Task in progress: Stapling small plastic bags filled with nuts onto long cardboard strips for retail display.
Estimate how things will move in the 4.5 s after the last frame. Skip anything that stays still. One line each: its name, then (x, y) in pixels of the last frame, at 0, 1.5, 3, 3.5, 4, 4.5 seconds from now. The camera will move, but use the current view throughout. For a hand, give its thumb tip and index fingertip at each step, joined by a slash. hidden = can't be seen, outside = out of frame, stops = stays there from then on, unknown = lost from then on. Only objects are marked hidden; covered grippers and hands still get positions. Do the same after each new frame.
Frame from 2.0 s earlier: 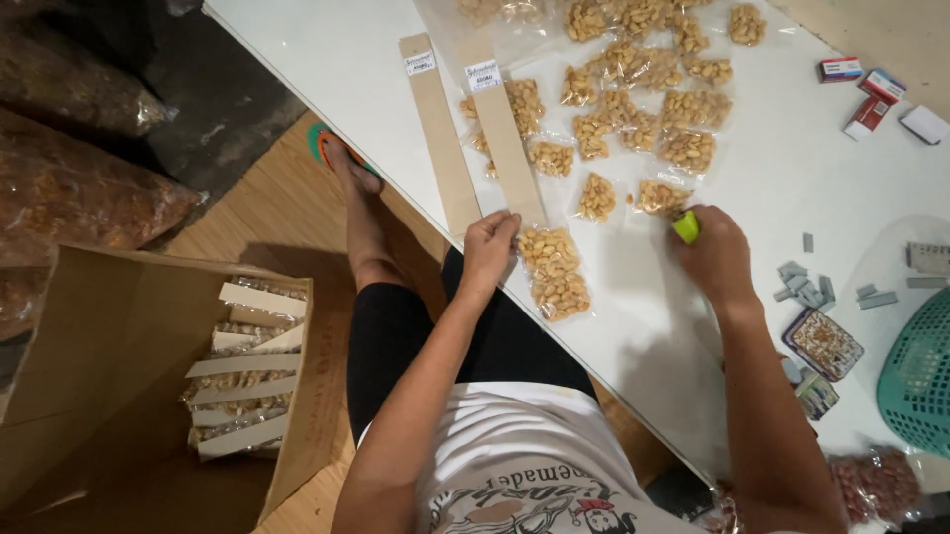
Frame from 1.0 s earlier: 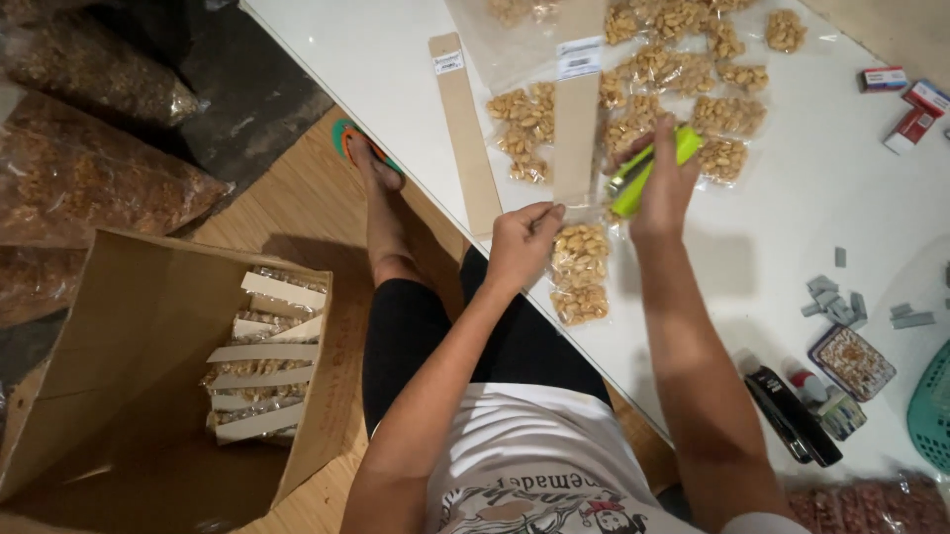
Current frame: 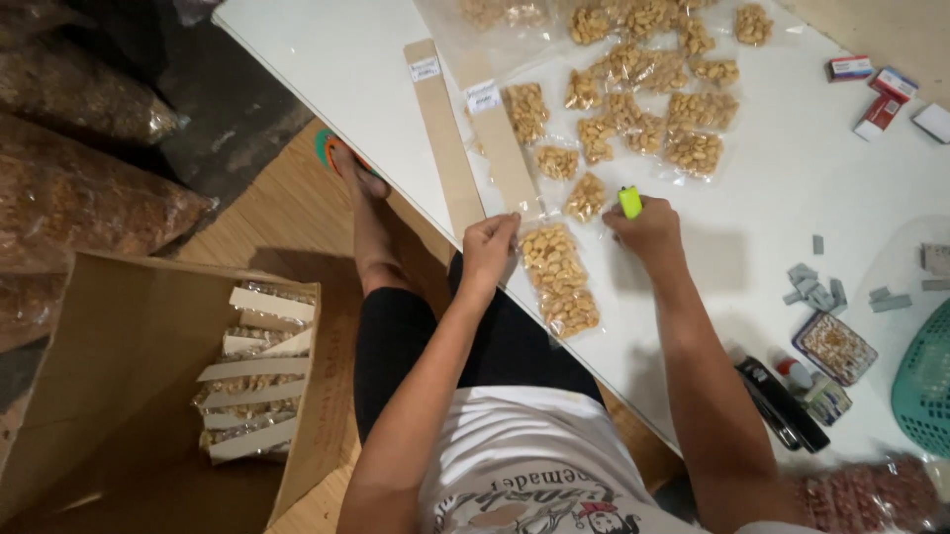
lime green stapler: (631, 203) (589, 159) (608, 182) (611, 143) (718, 150) (691, 232)
labelled cardboard strip: (514, 181) (549, 172) (550, 194) (584, 198) (551, 221) (545, 230)
small bag of nuts: (586, 196) (562, 238) hidden hidden hidden hidden
small bag of nuts: (693, 151) (693, 151) (560, 223) (585, 229) (558, 237) (551, 240)
small bag of nuts: hidden hidden (707, 157) (707, 157) (699, 165) (666, 281)
left hand: (514, 217)/(522, 224) (538, 214)/(549, 212) (538, 195)/(547, 199) (571, 193)/(562, 225) (530, 200)/(539, 204) (522, 206)/(528, 206)
right hand: (604, 214)/(620, 219) (592, 97)/(572, 129) (567, 187)/(575, 173) (620, 74)/(603, 111) (694, 156)/(734, 141) (674, 266)/(670, 221)

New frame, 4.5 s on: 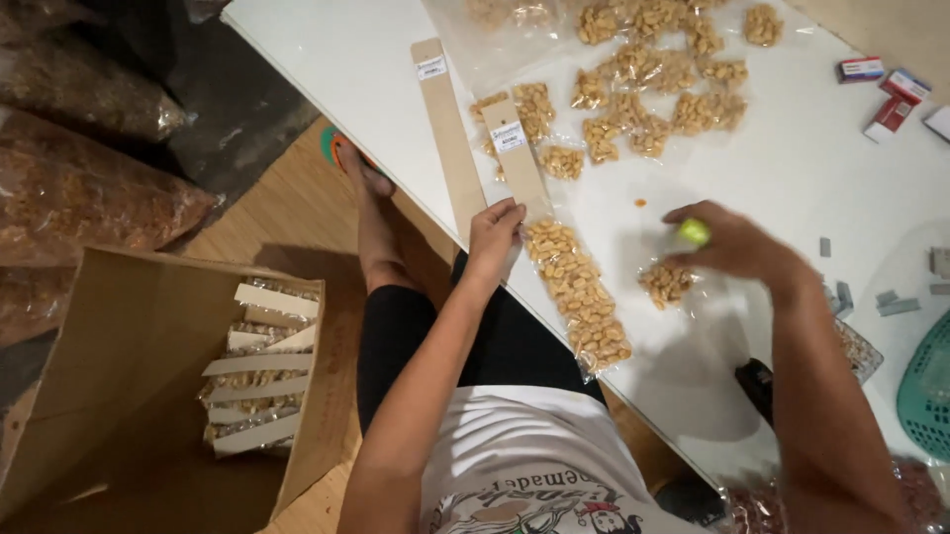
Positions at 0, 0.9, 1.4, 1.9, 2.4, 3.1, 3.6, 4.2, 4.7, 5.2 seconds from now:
lime green stapler: (692, 233) (585, 245) (623, 141) (653, 146) (654, 174) (624, 135) (653, 130) (607, 165) (632, 125) (610, 142)
labelled cardboard strip: (546, 230) (558, 225) (585, 226) (574, 240) (570, 244) (590, 238) (570, 255) (573, 257) (584, 261) (584, 265)
small bag of nuts: (667, 282) (558, 214) (584, 218) (573, 226) hidden hidden hidden hidden hidden hidden
small bag of nuts: (649, 136) (649, 136) (628, 165) (608, 195) (587, 225) (589, 218) (561, 225) hidden hidden hidden
small bag of nuts: (600, 139) (600, 139) (600, 139) (600, 139) (600, 139) (600, 139) (600, 139) (560, 209) (580, 215) (576, 227)
left hand: (523, 207)/(529, 207) (538, 190)/(545, 192) (572, 189)/(578, 191) (553, 200)/(556, 209) (538, 193)/(546, 189) (574, 187)/(578, 185) (532, 193)/(536, 196) (530, 185)/(534, 175) (564, 182)/(569, 181) (550, 200)/(558, 222)
right hand: (674, 267)/(671, 222) (577, 241)/(581, 233) (653, 79)/(631, 113) (623, 123)/(643, 120) (616, 186)/(616, 170) (648, 80)/(644, 107) (620, 129)/(654, 116) (568, 168)/(575, 160) (645, 64)/(632, 92) (606, 81)/(598, 116)

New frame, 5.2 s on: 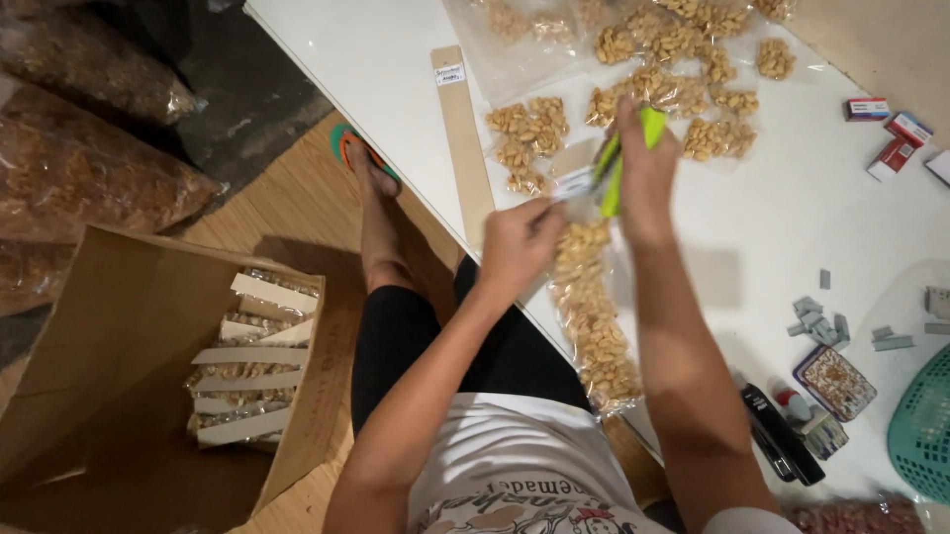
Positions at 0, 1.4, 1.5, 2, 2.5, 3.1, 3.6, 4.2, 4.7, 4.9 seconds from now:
lime green stapler: (623, 160) (572, 219) (565, 221) (635, 191) (600, 220) (653, 189) (611, 182) (576, 197) (710, 201) (636, 264)
labelled cardboard strip: (589, 279) (237, 408) stops
labelled cardboard strip: (465, 145) (465, 145) (465, 145) (467, 157) (509, 121) (575, 116) (598, 111) (406, 120) (413, 125) (432, 120)
small bag of nuts: (579, 175) (579, 175) (580, 173) (594, 207) (544, 258) (561, 245) (518, 239) (479, 233) (483, 239) (498, 234)
small bag of nuts: hidden hidden hidden hidden hidden hidden hidden (566, 166) (602, 178) (602, 178)
small bag of nuts: hidden hidden hidden hidden hidden hidden hidden (551, 186) (578, 216) (578, 216)
left hand: (560, 212)/(566, 234) (487, 200)/(455, 200) (473, 194)/(457, 199) (451, 200)/(455, 203) (508, 183)/(506, 172) (556, 227)/(557, 221) (567, 228)/(571, 222) (451, 213)/(447, 200) (459, 217)/(452, 205) (475, 213)/(470, 202)
right hand: (625, 101)/(613, 133) (570, 236)/(580, 193) (568, 238)/(581, 196) (609, 197)/(617, 184) (555, 230)/(565, 217) (677, 132)/(640, 164) (619, 103)/(606, 126) (574, 212)/(582, 185) (681, 215)/(687, 206) (618, 282)/(649, 255)

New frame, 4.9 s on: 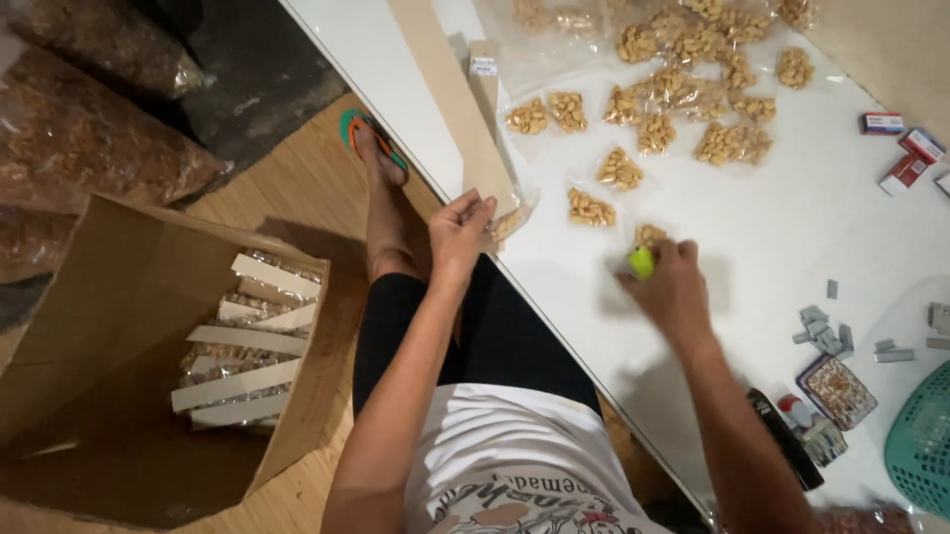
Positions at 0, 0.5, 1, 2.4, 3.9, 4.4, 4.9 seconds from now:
lime green stapler: (641, 263) (644, 262) (641, 210) (556, 157) (594, 169) (669, 218) (597, 189)
labelled cardboard strip: (453, 104) (501, 106) (567, 101) (463, 121) (571, 113) (521, 142) (537, 130)
small bag of nuts: (508, 224) (531, 228) hidden hidden hidden hidden hidden
small bag of nuts: (649, 237) (644, 234) (584, 239) (526, 238) hidden hidden hidden
small bag of nuts: (527, 116) (527, 116) (527, 116) (533, 145) (572, 239) (551, 249) hidden
small bag of nuts: (619, 169) (619, 169) (619, 169) (619, 169) hidden (632, 214) (556, 233)
left hand: (487, 201)/(482, 191) (513, 200)/(512, 191) (551, 210)/(558, 204) (489, 204)/(489, 197) (554, 213)/(561, 213) (520, 212)/(524, 210) (533, 206)/(538, 204)
right hand: (623, 279)/(655, 254) (638, 271)/(648, 254) (597, 208)/(609, 198) (554, 169)/(562, 141) (586, 115)/(582, 138) (647, 229)/(651, 205) (562, 206)/(566, 180)

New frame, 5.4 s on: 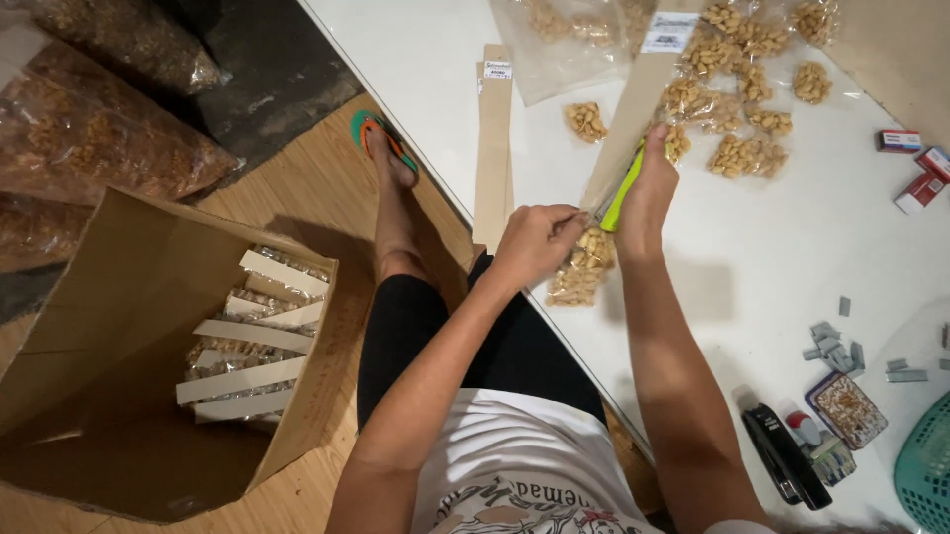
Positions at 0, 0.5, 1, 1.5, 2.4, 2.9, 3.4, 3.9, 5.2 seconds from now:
lime green stapler: (626, 185) (639, 190) (635, 198) (661, 176) (724, 150) (623, 184) (625, 158) (732, 148) (655, 155)
labelled cardboard strip: (626, 136) (544, 161) (560, 149) (582, 146) (553, 180) (567, 169) (592, 168) (568, 210) (622, 196)
small bag of nuts: (589, 248) (567, 243) hidden hidden hidden hidden hidden hidden hidden
small bag of nuts: (601, 221) (601, 221) (583, 240) (579, 242) (572, 242) hidden hidden hidden hidden
small bag of nuts: (674, 142) (674, 142) (674, 142) (674, 142) (674, 142) (576, 223) (592, 233) (583, 242) hidden
small bag of nuts: hidden (737, 154) (737, 154) (737, 154) (737, 154) (737, 154) (737, 154) hidden (608, 239)
left hand: (584, 224)/(589, 225) (545, 213)/(544, 214) (545, 205)/(548, 202) (565, 206)/(571, 210) (546, 202)/(550, 205) (568, 189)/(573, 198) (578, 207)/(586, 204) (552, 217)/(558, 222) (610, 208)/(615, 205)
right hand: (663, 108)/(637, 134) (624, 204)/(650, 185) (594, 204)/(599, 196) (682, 125)/(648, 151) (687, 161)/(703, 156) (586, 189)/(589, 179) (632, 84)/(629, 118) (711, 132)/(767, 137) (668, 96)/(642, 130)

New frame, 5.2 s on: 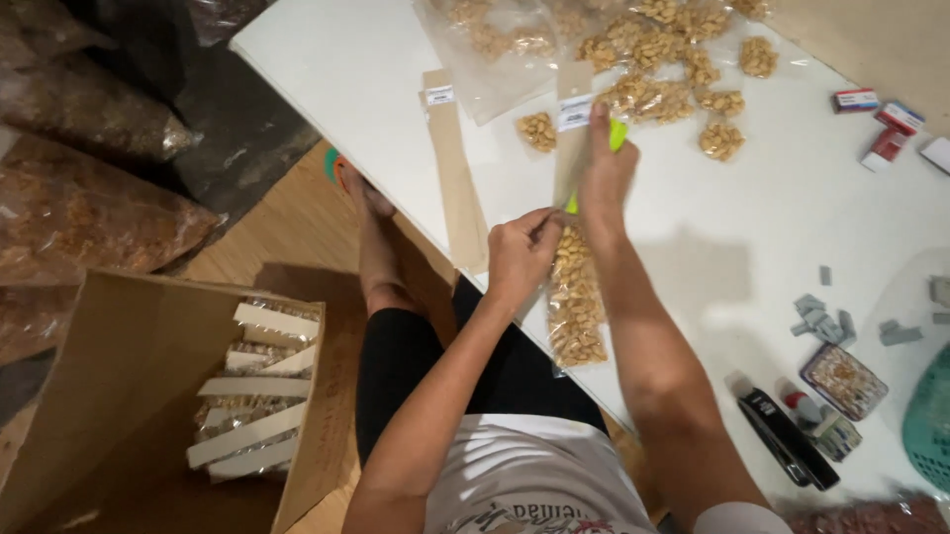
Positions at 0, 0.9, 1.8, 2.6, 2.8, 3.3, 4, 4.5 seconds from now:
lime green stapler: (597, 163) (658, 196) (617, 201) (638, 125) (720, 122) (707, 118) (668, 175) (599, 174)
labelled cardboard strip: (573, 208) (545, 239) (559, 234) (558, 257) (554, 254) (556, 249) (558, 248) (564, 247)
small bag of nuts: (573, 248) (553, 254) hidden hidden hidden hidden hidden hidden
small bag of nuts: (720, 141) (614, 209) (561, 234) (555, 240) (549, 237) (550, 235) (553, 231) hidden
small bag of nuts: (721, 102) (721, 102) (721, 102) (721, 102) (706, 105) (706, 95) (603, 236) (556, 225)
left hand: (563, 221)/(568, 217) (533, 225)/(531, 226) (542, 204)/(552, 210) (526, 220)/(532, 230) (520, 216)/(529, 230) (525, 213)/(534, 226) (529, 203)/(529, 198) (540, 195)/(547, 194)
right hand: (596, 107)/(582, 140) (616, 210)/(621, 182) (579, 203)/(591, 180) (593, 135)/(635, 120) (703, 135)/(725, 131) (695, 125)/(723, 110) (636, 204)/(631, 190) (564, 190)/(569, 170)

